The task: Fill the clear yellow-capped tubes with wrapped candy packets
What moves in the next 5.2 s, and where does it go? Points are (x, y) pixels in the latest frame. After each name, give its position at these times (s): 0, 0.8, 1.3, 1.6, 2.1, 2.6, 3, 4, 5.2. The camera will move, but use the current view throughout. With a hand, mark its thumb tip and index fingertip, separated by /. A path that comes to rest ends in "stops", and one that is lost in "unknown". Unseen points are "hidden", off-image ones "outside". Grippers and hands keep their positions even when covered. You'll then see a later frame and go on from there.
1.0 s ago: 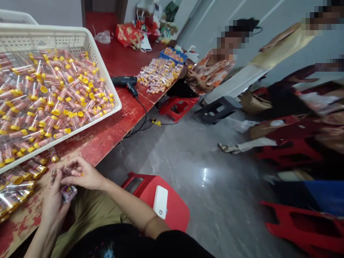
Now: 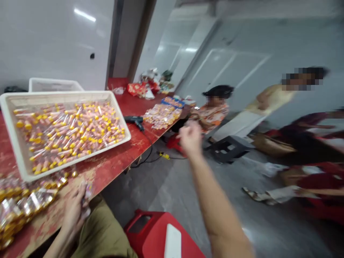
bunch of printed plastic wrappers: (87, 201) (70, 209) (69, 221) (73, 225) (74, 224) (76, 214) (92, 199) (87, 199) (65, 217)
clear yellow-capped tube: (189, 129) (91, 191) (94, 200) (93, 201) (95, 205) (93, 200) (101, 189) (97, 184) (81, 171)
left hand: (91, 179)/(88, 186) (63, 184)/(67, 197) (65, 194)/(69, 206) (71, 194)/(75, 208) (74, 195)/(76, 208) (80, 190)/(81, 195) (98, 181)/(92, 178) (97, 186)/(92, 173) (62, 195)/(67, 200)
right hand: (182, 121)/(179, 120) (87, 193)/(87, 188) (90, 207)/(87, 199) (90, 209)/(90, 199) (92, 213)/(88, 201) (96, 202)/(90, 195) (108, 193)/(101, 180) (102, 189)/(101, 183) (90, 167)/(91, 164)

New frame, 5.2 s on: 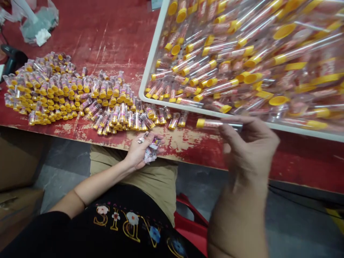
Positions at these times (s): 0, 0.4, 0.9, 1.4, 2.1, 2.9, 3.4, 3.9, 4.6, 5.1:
bunch of printed plastic wrappers: (150, 148) (167, 148) (171, 151) (159, 154) (162, 160) (165, 157) (158, 161) (154, 152) (151, 155) (153, 153)
clear yellow-capped tube: (218, 125) (194, 141) (205, 159) (192, 158) (192, 163) (184, 158) (193, 121) stops
clear yellow-capped tube: hidden hidden hidden hidden hidden hidden hidden (228, 107) (177, 149) (181, 145)
left hand: (159, 129)/(158, 136) (185, 134)/(171, 132) (191, 127)/(175, 136) (172, 128)/(160, 141) (184, 143)/(173, 148) (194, 165)/(184, 143) (163, 144)/(164, 138) (161, 136)/(158, 126) (164, 139)/(161, 139) (169, 136)/(163, 140)
right hand: (226, 122)/(228, 119) (177, 134)/(175, 134) (197, 157)/(214, 138) (185, 154)/(187, 142) (186, 170)/(202, 154) (186, 171)/(197, 165) (202, 132)/(203, 130) (221, 112)/(220, 110) (163, 144)/(170, 140) (165, 144)/(173, 138)

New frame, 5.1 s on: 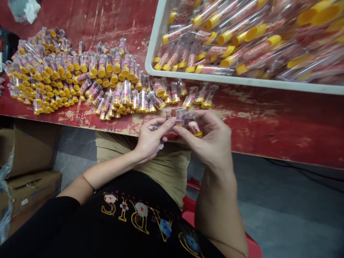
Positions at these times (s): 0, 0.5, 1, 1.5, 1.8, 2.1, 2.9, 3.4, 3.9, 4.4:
bunch of printed plastic wrappers: (157, 138) (159, 134) (166, 143) (166, 144) (166, 145) (166, 145) (155, 138) (158, 134) (156, 138) (158, 137)
clear yellow-capped tube: (192, 127) (209, 116) (204, 139) (188, 130) (189, 129) (187, 129) (174, 108) stops
clear yellow-capped tube: hidden hidden hidden hidden hidden hidden (242, 59) (186, 127) (190, 140) (188, 138)
left hand: (177, 118)/(170, 123) (176, 103)/(167, 113) (185, 116)/(176, 123) (189, 122)/(182, 120) (195, 129)/(186, 114) (193, 129)/(182, 115) (162, 118)/(161, 121) (169, 113)/(160, 122) (167, 107)/(161, 122) (180, 119)/(170, 123)
right hand: (172, 127)/(183, 120) (191, 118)/(190, 107) (188, 140)/(200, 130) (188, 149)/(209, 133) (194, 146)/(201, 136) (193, 145)/(197, 136) (239, 54)/(231, 55) (169, 123)/(172, 123) (182, 143)/(191, 130) (194, 153)/(194, 131)

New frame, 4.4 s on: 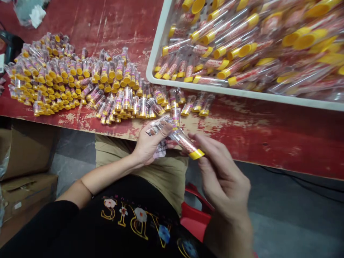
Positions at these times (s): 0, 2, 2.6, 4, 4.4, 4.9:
bunch of printed plastic wrappers: (158, 142) (148, 140) (150, 139) (162, 145) (158, 144) (158, 141)
clear yellow-capped tube: (187, 143) (156, 117) hidden hidden hidden hidden
clear yellow-capped tube: hidden (238, 73) (188, 121) (182, 135) (184, 106) (190, 99)
left hand: (179, 125)/(169, 128) (157, 117)/(153, 122) (159, 113)/(154, 125) (186, 132)/(178, 133) (163, 124)/(165, 124) (168, 118)/(165, 122)
right hand: (192, 158)/(192, 138) (227, 76)/(233, 63) (188, 123)/(180, 119) (185, 143)/(189, 136) (187, 115)/(186, 110) (215, 58)/(215, 57)

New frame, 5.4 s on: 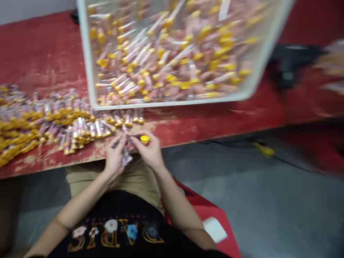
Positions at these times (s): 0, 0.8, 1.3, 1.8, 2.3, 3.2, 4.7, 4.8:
bunch of printed plastic wrappers: (126, 153) (133, 158) (128, 158) (124, 159) (125, 156) (131, 160) (103, 149) (107, 150)
clear yellow-capped tube: (141, 139) (158, 144) (154, 149) (143, 154) (137, 147) (152, 118) (139, 124) (139, 124)
left hand: (131, 134)/(128, 136) (136, 131)/(134, 142) (137, 139)/(134, 142) (134, 146)/(133, 143) (143, 148)/(138, 138) (129, 144)/(131, 138) (96, 121)/(101, 131) (98, 122)/(104, 133)
right hand: (129, 138)/(130, 139) (164, 145)/(163, 132) (157, 156)/(161, 146) (153, 164)/(150, 157) (145, 151)/(143, 146) (155, 123)/(155, 122) unknown

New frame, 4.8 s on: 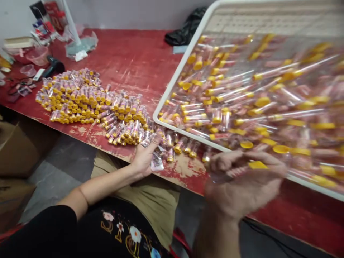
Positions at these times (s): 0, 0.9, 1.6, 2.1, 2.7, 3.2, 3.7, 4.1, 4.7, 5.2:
bunch of printed plastic wrappers: (155, 157) (159, 161) (166, 168) (155, 173) (150, 164) (156, 166) (154, 167) (154, 164) (155, 165) (157, 168)
clear yellow-capped tube: (241, 171) (183, 169) (180, 165) (210, 154) stops
clear yellow-capped tube: hidden hidden hidden hidden (242, 161) (181, 164) (185, 175) (175, 167) (170, 160) (173, 160)
left hand: (166, 129)/(158, 140) (181, 151)/(174, 153) (190, 168)/(178, 165) (167, 160)/(167, 157) (164, 149)/(158, 151) (167, 150)/(160, 157) (167, 147)/(161, 155) (169, 149)/(162, 148) (173, 156)/(168, 144) (177, 158)/(172, 145)
right hand: (284, 221)/(265, 192) (189, 183)/(194, 171) (183, 175)/(189, 169) (222, 148)/(224, 142) (258, 154)/(252, 154) (170, 155)/(171, 154) (172, 174)/(178, 166) (174, 173)/(175, 159) (174, 169)/(179, 160) (175, 171)/(180, 163)

